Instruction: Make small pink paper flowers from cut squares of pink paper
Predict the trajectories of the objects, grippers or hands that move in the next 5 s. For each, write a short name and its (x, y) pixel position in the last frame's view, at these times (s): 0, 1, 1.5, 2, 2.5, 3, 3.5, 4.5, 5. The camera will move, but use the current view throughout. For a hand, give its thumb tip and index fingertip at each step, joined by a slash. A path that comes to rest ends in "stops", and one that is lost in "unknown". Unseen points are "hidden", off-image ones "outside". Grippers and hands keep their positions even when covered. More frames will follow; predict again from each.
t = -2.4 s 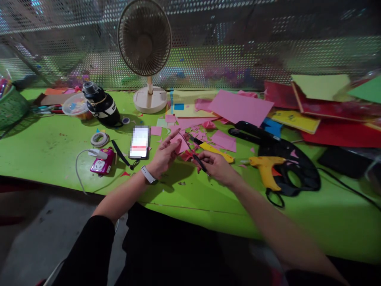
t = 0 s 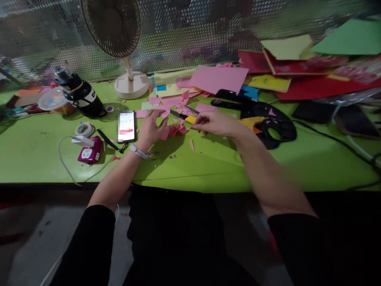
thin pink paper strip: (192, 145) (184, 118) (178, 122) (180, 128) (183, 117) (183, 121) (183, 120) (159, 110) (164, 110)
left hand: (167, 119)/(167, 113) (185, 131)/(185, 117) (172, 121)/(179, 114) (177, 129)/(185, 124) (175, 119)/(178, 118) (180, 124)/(181, 127) (181, 124)/(182, 126) (160, 108)/(161, 109) (162, 110)/(163, 111)
right hand: (189, 131)/(196, 129) (184, 116)/(191, 122) (179, 134)/(181, 136) (175, 139)/(178, 140) (186, 115)/(189, 118) (183, 116)/(187, 121) (184, 115)/(187, 120) (323, 54)/(312, 56) (295, 59)/(290, 62)

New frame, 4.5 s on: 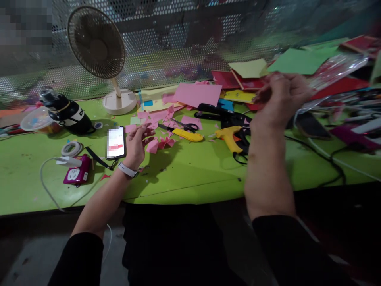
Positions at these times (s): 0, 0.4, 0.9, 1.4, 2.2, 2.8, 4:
thin pink paper strip: (147, 127) (151, 127) (153, 129) (155, 127) (152, 130) (157, 129) (159, 130)
left hand: (147, 125)/(149, 126) (150, 127)/(151, 127) (152, 128)/(153, 129) (154, 129)/(154, 129) (154, 129)/(154, 130) (157, 132)/(159, 133) (160, 133)/(162, 134)
right hand: (273, 80)/(265, 82) (253, 84)/(250, 86) (239, 86)/(240, 87) (216, 114)/(213, 107) (208, 110)/(206, 105) (181, 128)/(178, 127) (177, 127)/(176, 126)

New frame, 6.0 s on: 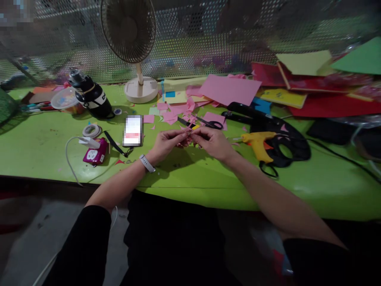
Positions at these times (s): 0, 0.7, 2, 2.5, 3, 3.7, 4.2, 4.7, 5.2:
thin pink paper strip: (188, 133) (190, 134) (186, 135) (187, 135) (187, 135) (188, 134) (188, 133) (178, 121) (187, 135)
left hand: (188, 135)/(190, 133) (189, 137)/(189, 136) (188, 135)/(183, 140) (189, 136)/(185, 137) (188, 135)/(185, 137) (189, 136)/(185, 136) (190, 136)/(186, 135) (177, 124)/(174, 128) (186, 135)/(181, 139)

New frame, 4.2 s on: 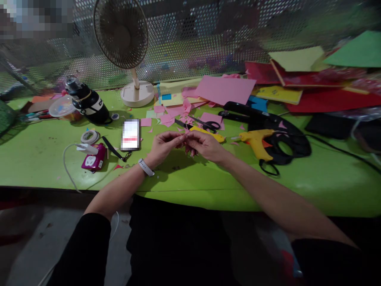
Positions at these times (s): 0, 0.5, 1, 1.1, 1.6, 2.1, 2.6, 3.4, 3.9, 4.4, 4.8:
thin pink paper strip: (185, 136) (175, 124) (184, 138) (185, 140) (189, 132) (192, 131) (190, 131) (186, 132) stops
left hand: (187, 138)/(184, 138) (174, 127)/(171, 131) (183, 137)/(179, 142) (184, 138)/(179, 143) (186, 136)/(186, 137) (192, 144)/(192, 144) (188, 140)/(188, 141) (183, 134)/(185, 135) (185, 137)/(186, 135) (187, 138)/(186, 137) (187, 138)/(185, 139)
right hand: (184, 141)/(182, 143) (189, 137)/(188, 138) (189, 141)/(185, 144) (185, 146)/(184, 148) (191, 131)/(193, 137) (194, 129)/(196, 134) (193, 129)/(192, 132) (189, 137)/(187, 140) (189, 137)/(188, 139) (188, 138)/(187, 141) (188, 140)/(188, 143)

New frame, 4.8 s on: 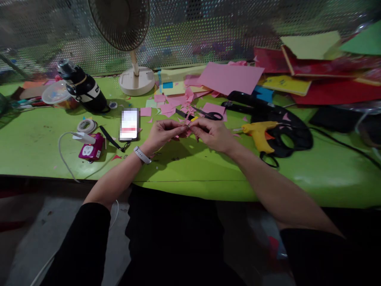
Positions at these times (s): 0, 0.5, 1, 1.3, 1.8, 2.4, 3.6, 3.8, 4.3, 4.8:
thin pink paper strip: (189, 124) (188, 124) (189, 126) (185, 125) (183, 127) (185, 126) (184, 129) (183, 128) (185, 124) (167, 104)
left hand: (188, 128)/(186, 129) (189, 129)/(183, 132) (188, 129)/(186, 130) (185, 124)/(180, 130) (184, 126)/(179, 131) (185, 128)/(181, 129) (187, 129)/(185, 128) (186, 128)/(185, 127) (184, 125)/(183, 125) (166, 107)/(167, 106)
right hand: (188, 129)/(189, 134) (187, 132)/(185, 135) (187, 135)/(186, 137) (185, 132)/(185, 132) (182, 135)/(181, 137) (184, 134)/(180, 135) (186, 133)/(179, 135) (186, 130)/(182, 132) (185, 129)/(186, 134) (186, 120)/(186, 123)

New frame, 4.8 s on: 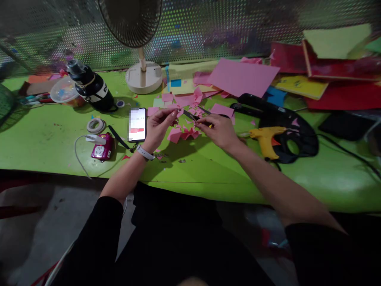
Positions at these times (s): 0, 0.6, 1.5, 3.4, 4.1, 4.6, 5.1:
thin pink paper strip: (179, 110) (184, 115) (193, 128) hidden hidden hidden hidden
small pink paper flower: (190, 133) (190, 133) (190, 133) (193, 123) (196, 117) (196, 123) (199, 125)
yellow hot glue gun: (266, 138) (266, 138) (266, 138) (269, 133) (309, 124) (227, 109) (232, 111)
left hand: (178, 114)/(178, 112) (183, 122)/(186, 118) (190, 134)/(193, 129) (186, 130)/(185, 130) (189, 129)/(187, 128) (190, 133)/(188, 132) (192, 134)/(190, 133)
right hand: (195, 124)/(195, 125) (189, 118)/(186, 119) (196, 131)/(189, 128) (265, 144)/(281, 136) (278, 142)/(309, 123) (214, 126)/(226, 103) (211, 128)/(222, 119)

